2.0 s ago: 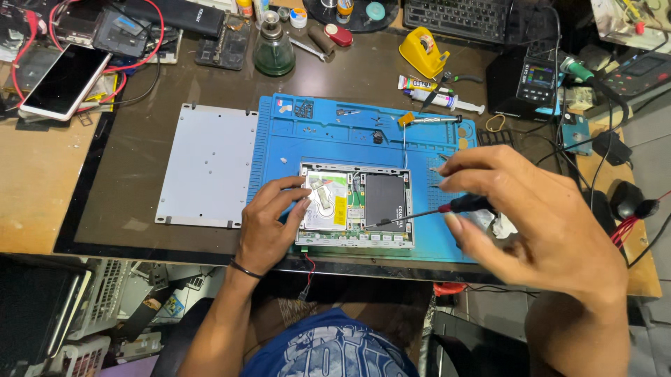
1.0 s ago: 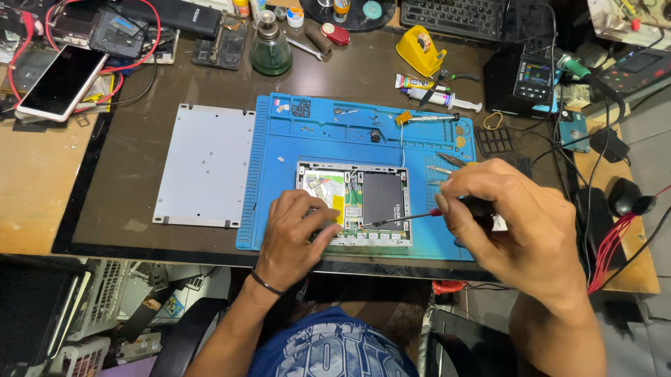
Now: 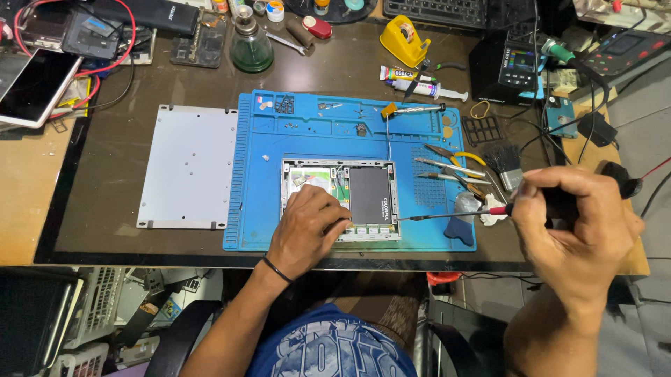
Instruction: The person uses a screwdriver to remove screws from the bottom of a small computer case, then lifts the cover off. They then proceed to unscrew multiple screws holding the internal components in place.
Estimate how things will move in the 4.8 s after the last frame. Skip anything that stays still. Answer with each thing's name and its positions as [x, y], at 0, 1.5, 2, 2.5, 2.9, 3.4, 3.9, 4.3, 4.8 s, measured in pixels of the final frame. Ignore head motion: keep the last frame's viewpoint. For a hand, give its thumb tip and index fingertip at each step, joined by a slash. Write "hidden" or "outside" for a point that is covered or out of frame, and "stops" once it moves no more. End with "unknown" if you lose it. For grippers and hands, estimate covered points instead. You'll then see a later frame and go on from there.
red and black screwdriver: [496, 210] [483, 218] [468, 224] [458, 209] [471, 211] [476, 206] [477, 215] [485, 211] [474, 213]
left hand: [352, 228]/[349, 225] [290, 130]/[286, 127] [289, 130]/[290, 127] [285, 130]/[288, 126] [286, 151]/[289, 147] [301, 193]/[300, 179] [310, 200]/[310, 185] [329, 208]/[329, 191] [409, 234]/[412, 226]
right hand: [537, 186]/[543, 185] [510, 194]/[525, 192] [480, 216]/[493, 213] [449, 226]/[475, 194] [479, 219]/[480, 191] [492, 200]/[490, 186] [499, 220]/[494, 204] [491, 217]/[497, 195] [475, 214]/[495, 189]

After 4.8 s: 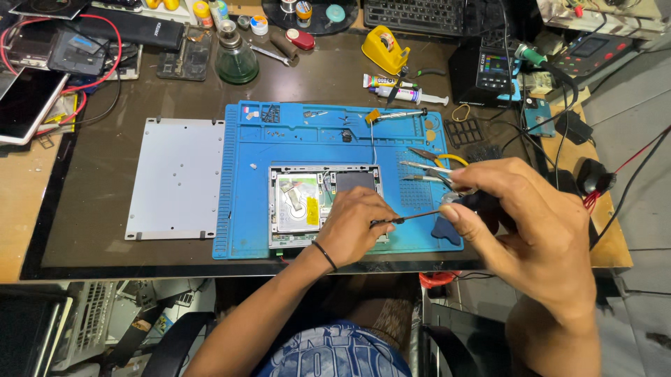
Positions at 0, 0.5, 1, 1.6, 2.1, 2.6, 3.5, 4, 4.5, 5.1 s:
red and black screwdriver: [447, 209] [457, 200] [462, 167] [426, 161] [416, 170] [421, 168] [409, 176] [386, 204] [376, 140] [363, 142]
left hand: [395, 236]/[398, 228] [384, 240]/[383, 223] [296, 171]/[294, 169] [258, 140]/[255, 137] stops
right hand: [448, 210]/[464, 185] [476, 179]/[497, 171] [505, 153]/[530, 154] [459, 149]/[476, 149] [447, 162]/[464, 161] [455, 159]/[476, 162] [437, 178]/[451, 177] [406, 216]/[408, 215] [365, 121]/[406, 117] [355, 131]/[400, 118]

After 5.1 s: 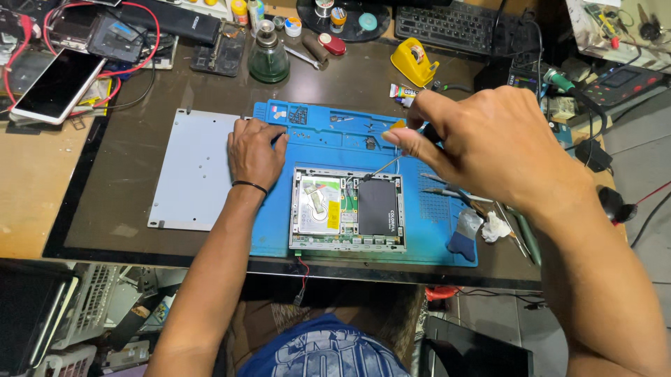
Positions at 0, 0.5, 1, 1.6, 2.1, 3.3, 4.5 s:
red and black screwdriver: [404, 154] [390, 156] [402, 153] [407, 159] [413, 159] [420, 157] [504, 167]
left hand: [286, 143]/[284, 137] [296, 143]/[296, 136] [295, 142]/[296, 129] [303, 149]/[307, 142] [304, 150]/[309, 143] [334, 181]/[337, 167] [320, 157]/[314, 153]
right hand: [398, 142]/[442, 133] [375, 152]/[390, 137] [428, 170]/[410, 144] [424, 161]/[394, 133] [416, 149]/[397, 130] [431, 160]/[408, 130] [538, 143]/[542, 138]

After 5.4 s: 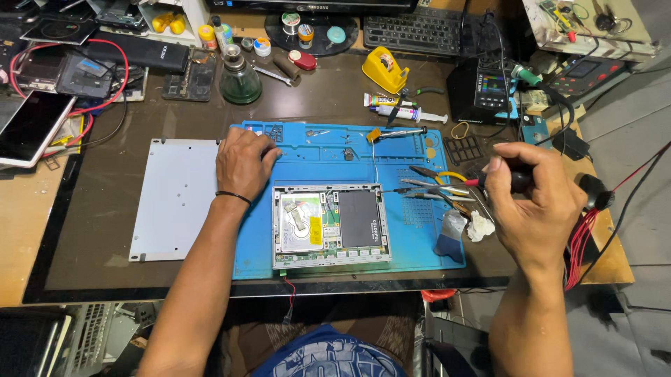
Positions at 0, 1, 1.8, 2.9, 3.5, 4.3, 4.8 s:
red and black screwdriver: [472, 182] [434, 159] [430, 157] [434, 159] [424, 160] [448, 156] [519, 187]
left hand: [280, 158]/[271, 158] [282, 159]/[275, 156] [277, 158]/[275, 154] [317, 171]/[319, 166] [390, 201]/[394, 198] [378, 207]/[377, 189] [286, 150]/[284, 147]
right hand: [503, 164]/[504, 158] [444, 159]/[454, 132] [454, 168]/[441, 148] [441, 155]/[443, 139] [414, 168]/[411, 138] [466, 134]/[463, 102] [545, 196]/[558, 193]

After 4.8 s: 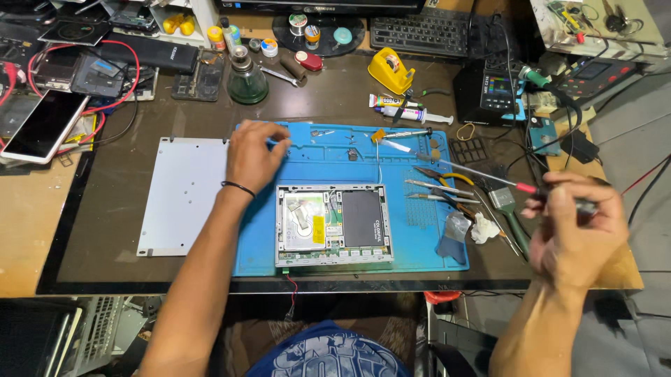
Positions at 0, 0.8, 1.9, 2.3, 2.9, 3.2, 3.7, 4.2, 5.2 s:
red and black screwdriver: [524, 187] [447, 243] [457, 233] stops
silver tweezers bunch: [440, 193] [440, 193] [440, 183] [467, 159] [414, 144] [408, 146] stops
yellow-handled pliers: [445, 178] [445, 178] [445, 178] [445, 178] [445, 178] [445, 174] [426, 134] [434, 137] [434, 137]
brown-handled cutters: [459, 206] [459, 206] [459, 206] [459, 206] [459, 206] [459, 206] [459, 206] [458, 203] [410, 134]
left hand: [292, 149]/[290, 146] [275, 156]/[272, 150] stops
right hand: [550, 197]/[563, 194] [457, 264]/[454, 245] [475, 201]/[467, 192] [500, 186]/[491, 168] [441, 157]/[442, 150] [447, 194]/[457, 195] [437, 154]/[445, 153] [468, 218]/[469, 210] [460, 217]/[462, 210]

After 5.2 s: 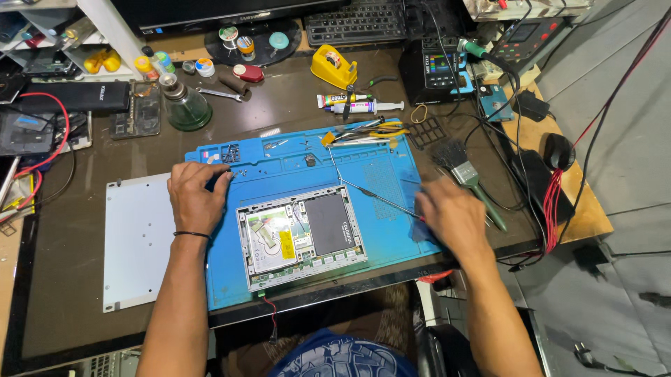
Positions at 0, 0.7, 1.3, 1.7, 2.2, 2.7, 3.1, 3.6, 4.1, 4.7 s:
red and black screwdriver: [417, 217] [417, 217] [417, 217] [414, 212] [446, 183] [447, 190] [447, 190] [447, 190] [447, 190] hidden
thin bent metal tool: hidden [408, 128] [358, 123] stops
crumpled white tissue: [443, 214] [443, 214] [443, 214] [443, 214] [443, 214] [444, 209] [447, 152] [464, 212] [429, 133] [419, 114]
dark blue pad with clear plastic wrap: [424, 219] [424, 219] [424, 219] [424, 219] [424, 219] [424, 219] [424, 219] [424, 219] [424, 219] [418, 176]
right hand: [422, 203]/[423, 195] [426, 145]/[428, 138] [377, 127]/[372, 121] [405, 213]/[407, 205] [447, 197]/[452, 193] [446, 223]/[449, 207] [448, 166]/[450, 151] [463, 216]/[462, 207] [437, 152]/[439, 137] [420, 169]/[416, 150]

